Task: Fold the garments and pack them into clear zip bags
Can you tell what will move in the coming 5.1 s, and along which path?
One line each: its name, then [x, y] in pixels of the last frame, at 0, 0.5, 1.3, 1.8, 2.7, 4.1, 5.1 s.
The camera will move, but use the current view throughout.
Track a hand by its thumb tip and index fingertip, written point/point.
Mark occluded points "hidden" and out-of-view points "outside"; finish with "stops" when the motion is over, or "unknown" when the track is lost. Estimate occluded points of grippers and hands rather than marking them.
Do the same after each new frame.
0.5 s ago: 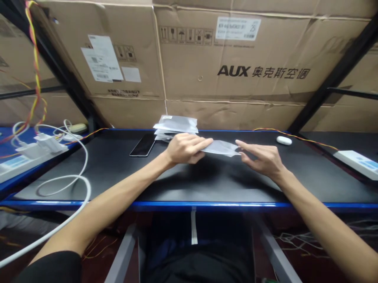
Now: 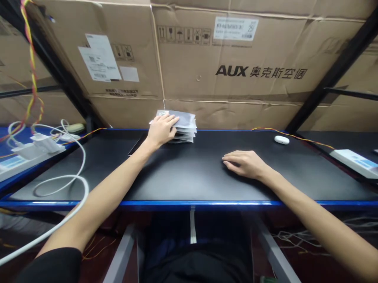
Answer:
left hand: [174, 127]/[180, 119] [182, 130]/[180, 118] [196, 164]/[197, 149] unknown
right hand: [226, 163]/[222, 163] [218, 169]/[212, 160] [206, 167]/[202, 150] [206, 166]/[202, 150] unknown

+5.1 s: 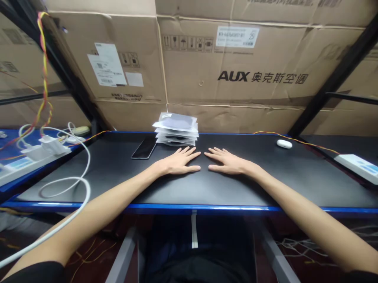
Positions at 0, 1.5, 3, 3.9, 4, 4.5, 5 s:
clear zip bag with white label: [177, 122] [177, 122] [199, 146] [208, 155] [208, 155] [213, 152] [208, 152]
right hand: [209, 169]/[205, 153] [209, 169]/[204, 153] [222, 164]/[219, 152] [219, 161]/[215, 150] [220, 161]/[215, 151] [198, 169]/[196, 167] [210, 164]/[208, 163]

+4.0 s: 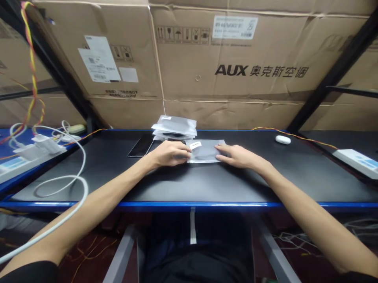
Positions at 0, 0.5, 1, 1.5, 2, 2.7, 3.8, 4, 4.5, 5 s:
clear zip bag with white label: [206, 152] [210, 149] [205, 149] [203, 148] [201, 149] [202, 150] [218, 142] [215, 138] stops
navy blue garment: hidden hidden hidden hidden hidden [207, 164] [204, 177] [206, 169] [203, 159] [207, 157]
left hand: [187, 159]/[189, 160] [186, 161]/[186, 162] [182, 156]/[181, 159] [174, 151]/[175, 153] [202, 166]/[210, 159] [198, 165]/[209, 162] [188, 177]/[201, 180] [190, 172]/[204, 172] [183, 161]/[199, 159] [207, 165]/[204, 162]
right hand: [217, 157]/[213, 148] [195, 166]/[194, 165] [207, 161]/[205, 160] [228, 160]/[226, 161] [224, 160]/[225, 165] [224, 165]/[224, 168] [226, 157]/[225, 153] [222, 150]/[221, 147] [223, 147]/[218, 142] [215, 155]/[214, 150]

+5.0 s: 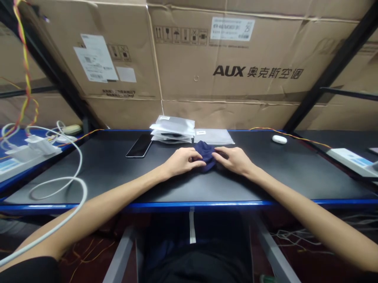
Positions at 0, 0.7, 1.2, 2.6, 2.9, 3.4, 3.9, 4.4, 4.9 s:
navy blue garment: [206, 156] [202, 158] [204, 158] [200, 160] [199, 167] [199, 170] stops
left hand: [206, 165]/[203, 162] [176, 157]/[178, 158] [199, 167]/[196, 162] [167, 167]/[167, 165] [165, 184]/[166, 179] [181, 157]/[190, 155] [185, 144]/[188, 140] [191, 153]/[193, 149] [198, 171]/[200, 154]
right hand: [214, 155]/[212, 150] [224, 164]/[217, 151] [216, 165]/[210, 157] [234, 165]/[233, 165] [242, 182]/[236, 182] [235, 168]/[230, 160] [228, 146]/[234, 153] [223, 146]/[222, 147] [212, 177]/[205, 157]

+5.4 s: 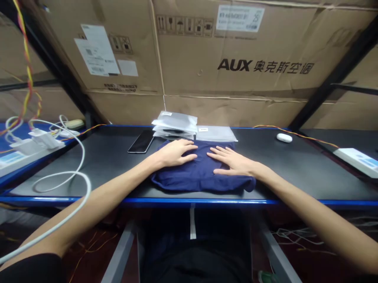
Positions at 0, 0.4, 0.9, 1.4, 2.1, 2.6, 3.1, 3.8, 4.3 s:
clear zip bag with white label: [177, 119] [180, 121] [181, 112] [203, 148] [202, 149] [197, 149] [200, 147] [194, 145] [194, 146]
left hand: [195, 156]/[198, 148] [170, 130]/[177, 120] [169, 117]/[173, 110] [197, 159]/[202, 155] [175, 158]/[180, 157] [176, 159]/[177, 158] [175, 160]/[176, 160] [170, 151]/[171, 152] [168, 144]/[173, 143]
right hand: [214, 175]/[206, 154] [214, 175]/[206, 154] [215, 173]/[207, 155] [221, 162]/[215, 155] [225, 160]/[220, 159] [215, 157]/[208, 155] [181, 162]/[182, 163] [216, 157]/[218, 159] [220, 155]/[223, 159]

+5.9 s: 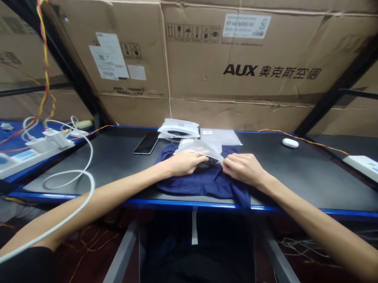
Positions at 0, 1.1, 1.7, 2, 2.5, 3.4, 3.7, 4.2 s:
clear zip bag with white label: [201, 149] [219, 142] [215, 135] [219, 135] stops
black garment: hidden [205, 177] [203, 176] [206, 173] [223, 170] [229, 157] [231, 160] [224, 161]
right hand: [223, 162]/[229, 167] [238, 152]/[230, 152] [229, 144]/[223, 143] [231, 152]/[224, 149] [238, 167]/[226, 161] [242, 166]/[230, 161] [249, 158]/[237, 155] [233, 167]/[229, 158]

